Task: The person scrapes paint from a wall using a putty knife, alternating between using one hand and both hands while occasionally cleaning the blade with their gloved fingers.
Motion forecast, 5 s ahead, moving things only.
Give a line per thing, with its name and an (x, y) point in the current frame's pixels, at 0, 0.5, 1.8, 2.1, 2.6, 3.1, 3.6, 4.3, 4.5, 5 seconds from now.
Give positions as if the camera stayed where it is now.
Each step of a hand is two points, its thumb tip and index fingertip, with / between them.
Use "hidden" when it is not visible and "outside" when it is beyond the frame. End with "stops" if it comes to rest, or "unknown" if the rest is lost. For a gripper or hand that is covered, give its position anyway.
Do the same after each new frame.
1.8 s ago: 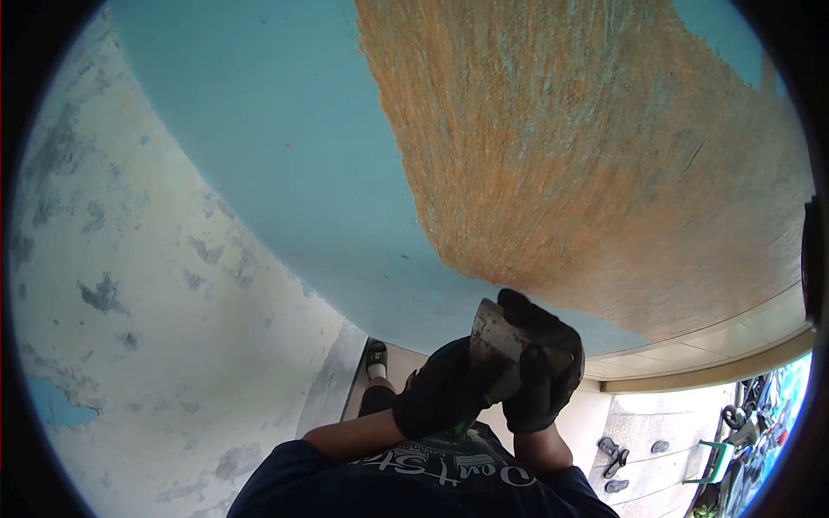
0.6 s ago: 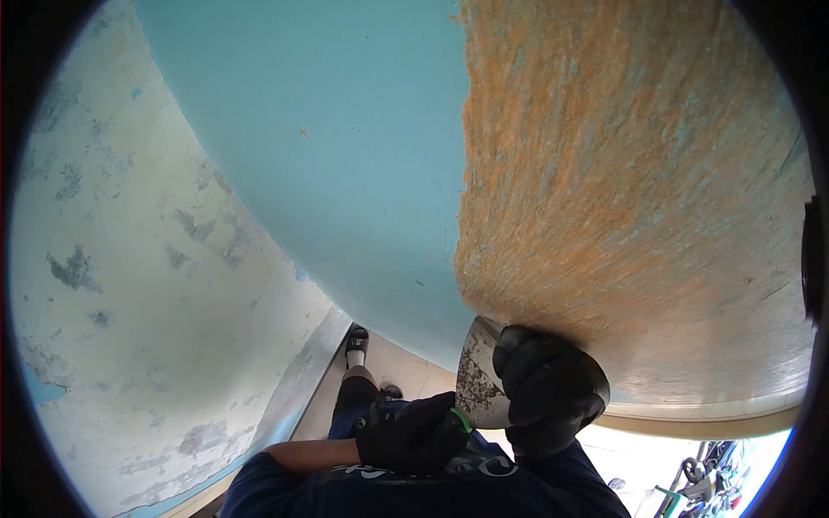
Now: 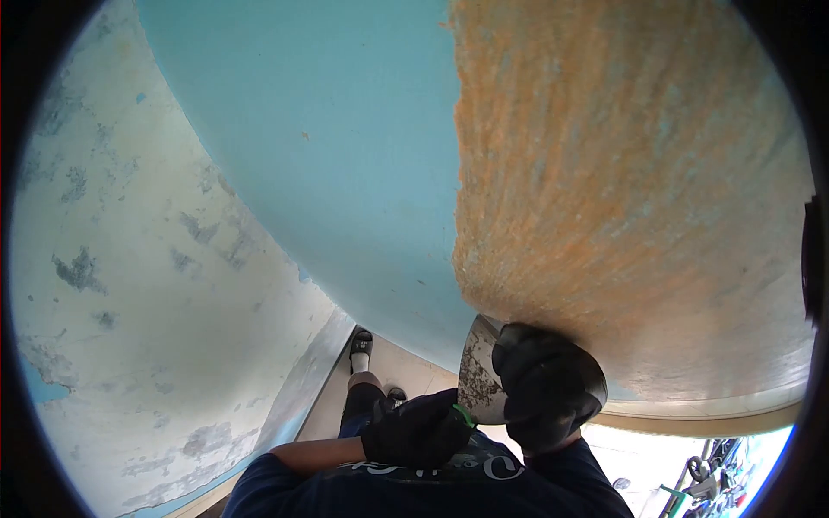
putty knife with green and black handle: (481, 391) (481, 388) (470, 390) (464, 393) (476, 398) (467, 386) (457, 420) (495, 456) (503, 451) (518, 454)
left hand: (458, 433)/(466, 405) (463, 426)/(468, 409) (450, 415)/(454, 411) (444, 417)/(455, 406) (453, 412)/(456, 417) (450, 398)/(451, 408) (454, 457)/(457, 428) (467, 437)/(466, 419) (478, 442)/(474, 425) (423, 398)/(435, 387)
right hand: (522, 404)/(508, 390) (536, 405)/(509, 393) (528, 424)/(508, 409) (531, 420)/(506, 411) (555, 414)/(524, 407) (552, 421)/(514, 404) (458, 458)/(471, 415) (551, 507)/(543, 455) (544, 506)/(554, 468) outside/(510, 512)

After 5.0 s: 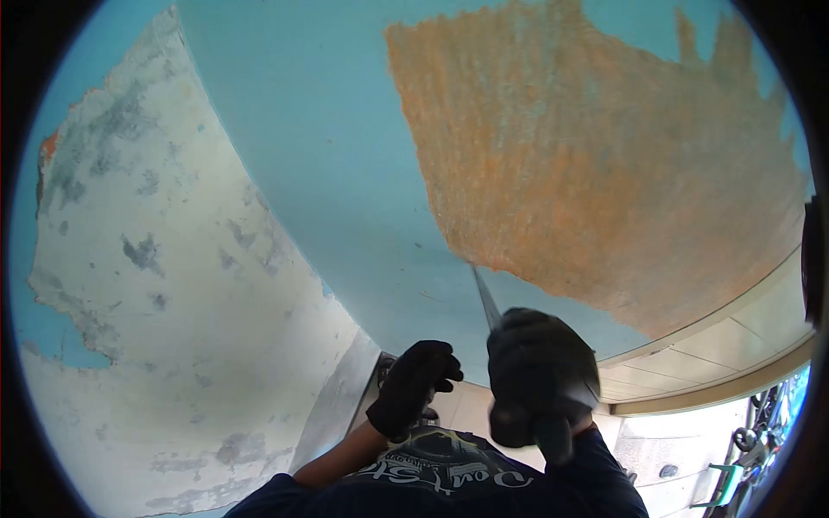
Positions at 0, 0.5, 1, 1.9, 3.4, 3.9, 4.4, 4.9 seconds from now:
putty knife with green and black handle: (494, 317) (467, 304) (473, 313) (477, 306) (469, 295) (477, 303) (474, 300) (469, 305)
left hand: (438, 359)/(449, 352) (413, 334)/(427, 333) (414, 340)/(428, 341) (415, 342)/(429, 340) (423, 342)/(436, 338) stops
right hand: (513, 421)/(512, 397) (467, 422)/(476, 397) (460, 441)/(482, 413) (499, 432)/(492, 396) (486, 420)/(489, 391) (474, 417)/(488, 383) (490, 456)/(480, 402) (472, 409)/(471, 389)

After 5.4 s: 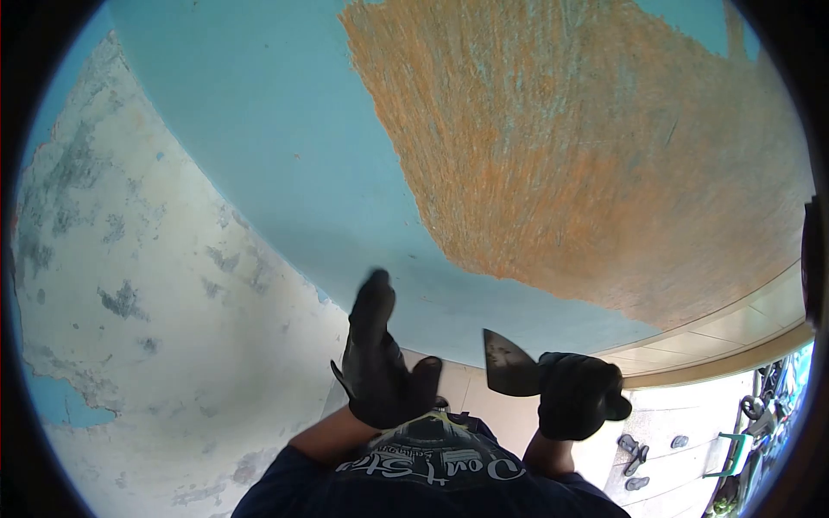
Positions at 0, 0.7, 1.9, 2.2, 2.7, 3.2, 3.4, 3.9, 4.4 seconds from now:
putty knife with green and black handle: (521, 373) (520, 378) (498, 349) (521, 330) (494, 352) (500, 334) (492, 343) (493, 350) (492, 350)
left hand: (442, 342)/(392, 287) (498, 396)/(508, 388) (476, 404)/(475, 361) (487, 393)/(492, 359) (473, 412)/(470, 369) (476, 391)/(477, 354) (466, 397)/(466, 363) (470, 405)/(468, 367) (470, 397)/(467, 363)
right hand: (610, 400)/(584, 404) (606, 416)/(580, 391) (551, 312)/(533, 298) (580, 309)/(572, 286) (545, 324)/(530, 309) (560, 313)/(546, 297) (547, 322)/(530, 310) (539, 330)/(525, 319) (520, 346)/(522, 328)

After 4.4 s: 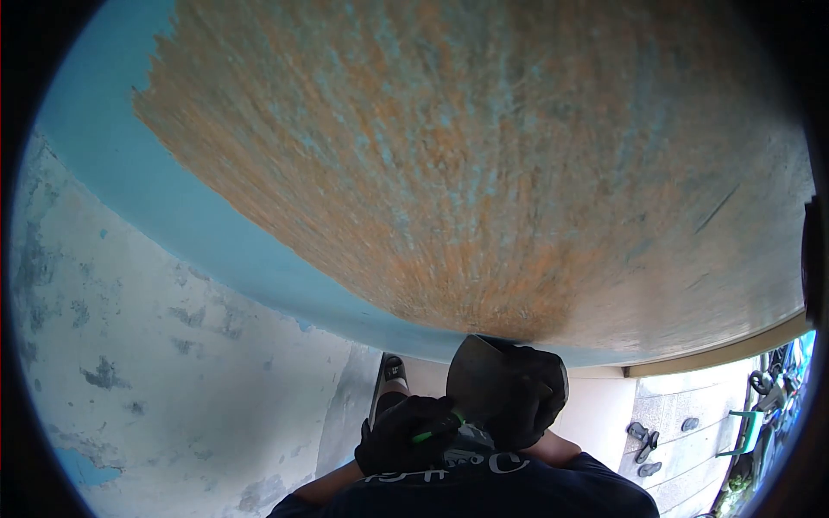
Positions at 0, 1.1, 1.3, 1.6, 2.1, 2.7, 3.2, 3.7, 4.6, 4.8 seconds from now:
putty knife with green and black handle: (471, 391) (468, 403) (467, 401) (458, 389) (476, 403) (478, 396) (484, 433) (487, 423) (511, 427) (521, 419)
left hand: (450, 438)/(444, 407) (447, 448)/(440, 416) (446, 446)/(442, 413) (447, 439)/(437, 411) (453, 450)/(451, 417) (457, 446)/(453, 421) (487, 475)/(493, 456) (506, 446)/(509, 427) (498, 445)/(481, 414) (513, 434)/(494, 391)
right hand: (502, 386)/(504, 365) (522, 376)/(509, 370) (521, 376)/(508, 369) (518, 362)/(508, 349) (529, 372)/(517, 364) (528, 370)/(527, 344) (490, 439)/(477, 414) (532, 462)/(531, 438) (515, 498)/(553, 416) (594, 486)/(576, 423)

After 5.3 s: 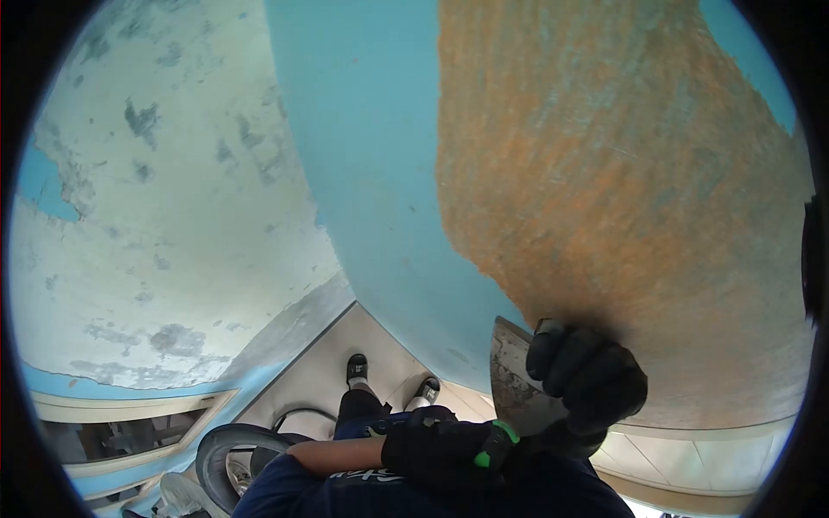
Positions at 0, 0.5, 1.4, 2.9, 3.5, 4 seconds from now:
putty knife with green and black handle: (518, 399) (447, 341) (453, 339) (445, 328) (450, 340) (441, 330)
left hand: (481, 473)/(506, 427) (426, 417)/(431, 373) (429, 412)/(435, 369) (423, 394)/(426, 362) (424, 397)/(429, 367) (425, 389)/(420, 362)
right hand: (555, 434)/(568, 421) (456, 327)/(465, 338) (469, 336)/(475, 338) (484, 358)/(474, 353) (486, 352)/(473, 355) (523, 358)/(486, 348)

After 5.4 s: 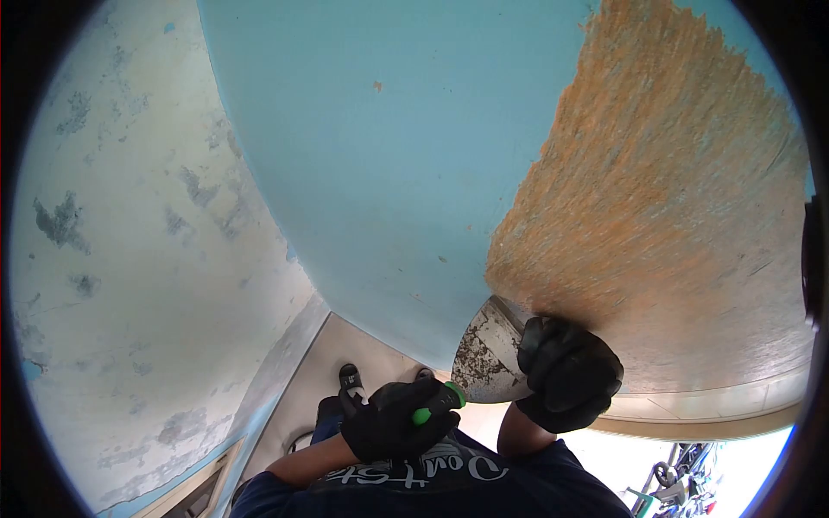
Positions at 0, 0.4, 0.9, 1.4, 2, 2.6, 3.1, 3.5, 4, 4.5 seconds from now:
putty knife with green and black handle: (481, 370) (476, 359) (483, 374) (455, 407) (497, 428) (473, 387) (465, 370) stops
left hand: (455, 421)/(447, 393) (456, 414)/(445, 380) (454, 423)/(448, 395) (452, 443)/(465, 434) (470, 465)/(476, 413) (430, 432)/(421, 389) (423, 419)/(414, 380) (415, 417)/(415, 377) (423, 403)/(419, 378) (419, 407)/(413, 383)
right hand: (573, 401)/(552, 391) (588, 386)/(552, 393) (599, 393)/(551, 389) (591, 451)/(566, 399) (544, 427)/(553, 391) (576, 395)/(547, 382) (555, 396)/(529, 385) (540, 379)/(520, 367) (542, 385)/(520, 372) (561, 402)/(521, 378)

